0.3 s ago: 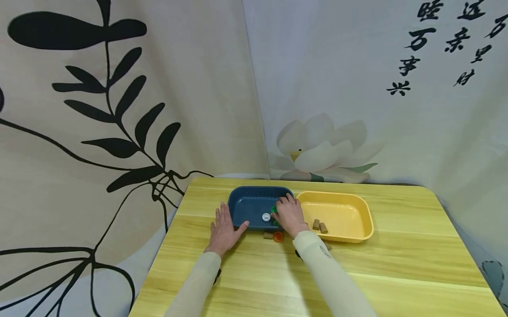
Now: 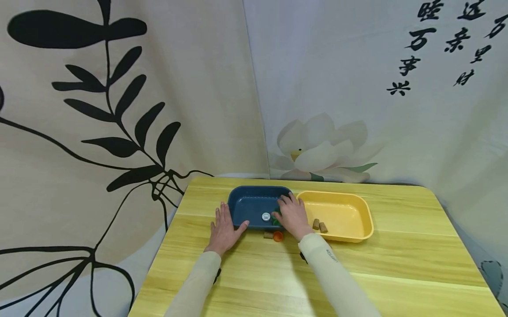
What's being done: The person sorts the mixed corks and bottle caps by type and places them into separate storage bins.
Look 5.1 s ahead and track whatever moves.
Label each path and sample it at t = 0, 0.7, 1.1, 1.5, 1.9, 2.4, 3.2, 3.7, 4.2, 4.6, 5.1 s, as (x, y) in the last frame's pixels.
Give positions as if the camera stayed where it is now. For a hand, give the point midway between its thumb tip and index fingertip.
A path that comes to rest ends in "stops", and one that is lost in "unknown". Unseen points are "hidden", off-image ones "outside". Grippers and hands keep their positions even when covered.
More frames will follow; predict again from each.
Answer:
light green bottle cap: hidden hidden hidden (318, 243) (318, 243) (318, 243) (316, 243) (313, 246) (308, 253) stops
right hand: (271, 207) (288, 209) (304, 215) (319, 221) (321, 233) (319, 246) (305, 254) (301, 259) (300, 255) (300, 253) (300, 258)

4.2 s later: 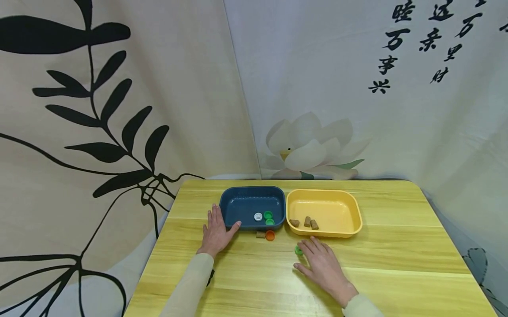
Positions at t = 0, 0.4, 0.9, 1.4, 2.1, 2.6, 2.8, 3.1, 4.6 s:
light green bottle cap: (299, 250) (299, 251) (298, 252) (298, 257) (290, 254) (281, 240) (277, 230) (273, 220) (260, 204)
right hand: (292, 253) (292, 251) (292, 255) (293, 258) (285, 254) (277, 240) (272, 231) (268, 221) (255, 204)

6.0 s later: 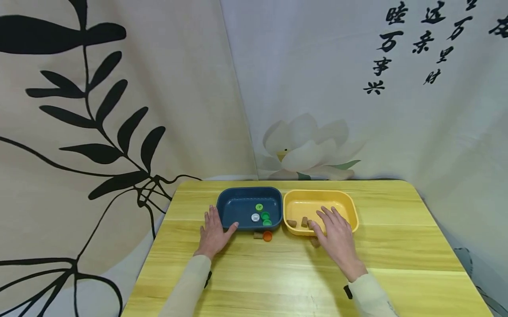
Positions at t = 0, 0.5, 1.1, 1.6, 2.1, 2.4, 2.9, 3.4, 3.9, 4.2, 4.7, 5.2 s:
brown cork: (315, 242) (315, 242) (315, 242) (315, 242) (315, 242) (316, 243) (316, 246) (319, 240) (323, 217) (318, 212) (316, 213) (313, 217)
right hand: (309, 217) (315, 235) (325, 241) (316, 244) (313, 247) (312, 248) (314, 249) (317, 241) (319, 219) (315, 213) stops

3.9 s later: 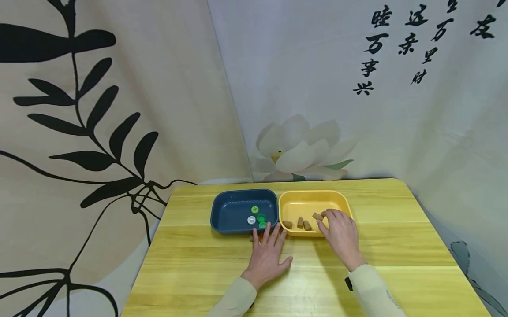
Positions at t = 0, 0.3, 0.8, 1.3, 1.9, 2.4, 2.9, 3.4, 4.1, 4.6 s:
brown cork: (252, 239) (252, 239) (252, 239) (252, 239) (257, 239) (255, 251) (258, 263) (259, 264) (277, 259) (293, 233)
right hand: (314, 219) (310, 213) (307, 216) (306, 213) (326, 214) (345, 214) (345, 213) (340, 210) stops

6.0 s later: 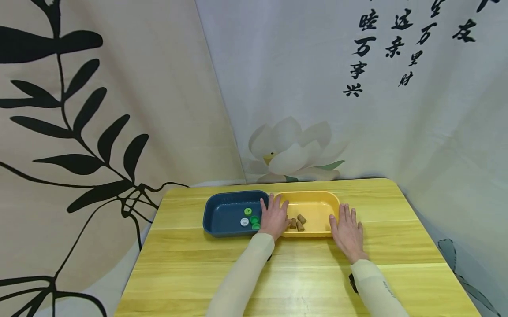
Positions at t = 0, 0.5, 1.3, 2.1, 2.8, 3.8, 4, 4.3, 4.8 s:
orange bottle cap: (256, 240) (256, 240) (256, 240) (256, 240) hidden (250, 248) stops
left hand: (285, 211) (271, 210) (255, 231) (256, 253) (261, 252) (253, 260) (252, 261) (248, 255) (249, 252)

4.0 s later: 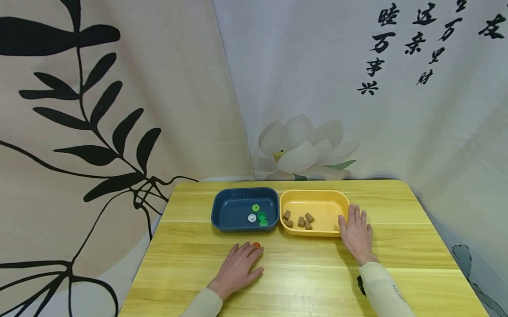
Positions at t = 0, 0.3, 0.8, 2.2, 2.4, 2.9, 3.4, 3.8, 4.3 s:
orange bottle cap: (256, 247) (257, 248) (257, 248) (250, 247) (250, 243) (244, 223) (243, 214) (241, 210) hidden
left hand: (259, 257) (255, 252) (256, 248) (247, 246) (246, 242) (241, 222) (241, 214) (239, 211) unknown

